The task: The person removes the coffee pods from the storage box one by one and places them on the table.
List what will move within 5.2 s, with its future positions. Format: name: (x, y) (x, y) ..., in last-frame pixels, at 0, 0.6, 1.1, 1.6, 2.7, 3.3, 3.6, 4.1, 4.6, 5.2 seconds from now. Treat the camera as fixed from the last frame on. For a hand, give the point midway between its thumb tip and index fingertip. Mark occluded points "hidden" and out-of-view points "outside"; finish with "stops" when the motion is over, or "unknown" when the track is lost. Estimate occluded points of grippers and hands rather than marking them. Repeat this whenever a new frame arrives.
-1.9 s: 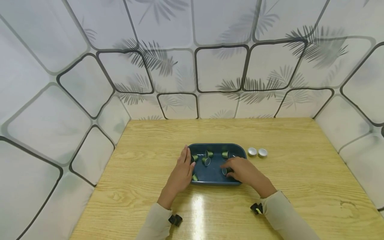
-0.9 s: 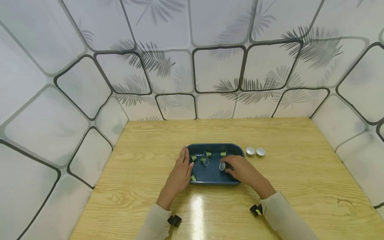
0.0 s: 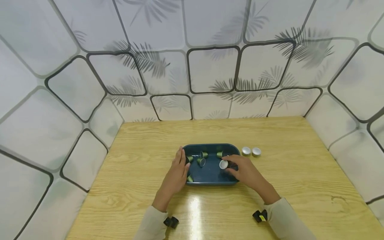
green coffee pod with silver top: (224, 165) (228, 163) (233, 160) (241, 158) (254, 157) (261, 155) (264, 154) (266, 152) stops
right hand: (224, 165) (228, 163) (233, 161) (240, 159) (253, 156) (260, 155) (262, 154) (265, 152) stops

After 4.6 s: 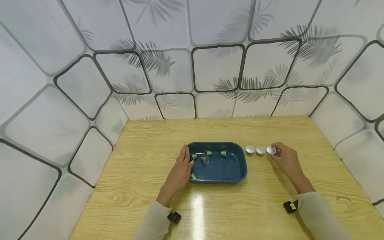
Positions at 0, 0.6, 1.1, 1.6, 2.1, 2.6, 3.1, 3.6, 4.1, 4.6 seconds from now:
right hand: (270, 150) (269, 150) (268, 151) (270, 151) (277, 154) (271, 152) (259, 147) (244, 147) (234, 148) (227, 152)

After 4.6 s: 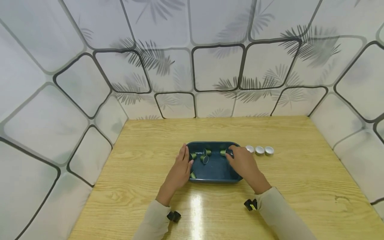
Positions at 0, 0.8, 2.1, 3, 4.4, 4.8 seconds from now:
green coffee pod with silver top: (223, 153) (223, 153) (222, 156) (221, 158) (228, 154) (235, 153)
right hand: (227, 151) (221, 151) (220, 155) (219, 156) (228, 154) (234, 154)

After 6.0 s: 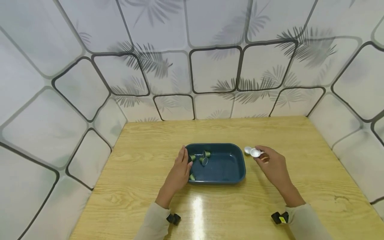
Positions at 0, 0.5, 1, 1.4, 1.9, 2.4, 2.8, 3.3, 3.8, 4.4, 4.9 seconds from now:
green coffee pod with silver top: (255, 153) (262, 152) (268, 153) (274, 153) (278, 151) stops
right hand: (255, 153) (260, 152) (267, 153) (272, 153) (276, 151) (279, 151) (278, 150) (277, 150) (277, 151) (279, 151) (285, 154)

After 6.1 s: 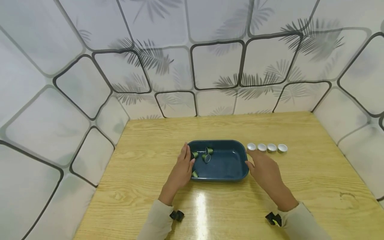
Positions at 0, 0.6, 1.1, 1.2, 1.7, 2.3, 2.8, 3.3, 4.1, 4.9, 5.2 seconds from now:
green coffee pod with silver top: (195, 175) (195, 175) (195, 175) (195, 175) (195, 175) (195, 175) (195, 175) (195, 175) (196, 172) (202, 173) (203, 172)
right hand: (246, 157) (235, 162) (224, 165) (222, 165) (214, 165) (204, 169) (197, 169) (193, 174) (194, 175) (200, 171) (201, 170)

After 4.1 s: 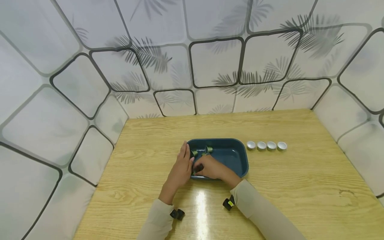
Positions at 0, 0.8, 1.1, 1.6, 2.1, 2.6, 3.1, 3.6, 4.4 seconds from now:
green coffee pod with silver top: (196, 171) (201, 171) (203, 171) (204, 170) (204, 169) (204, 165) (209, 162) (217, 160) (235, 156)
right hand: (193, 174) (200, 169) (201, 169) (201, 167) (202, 166) (203, 164) (208, 162) (217, 160) (235, 157)

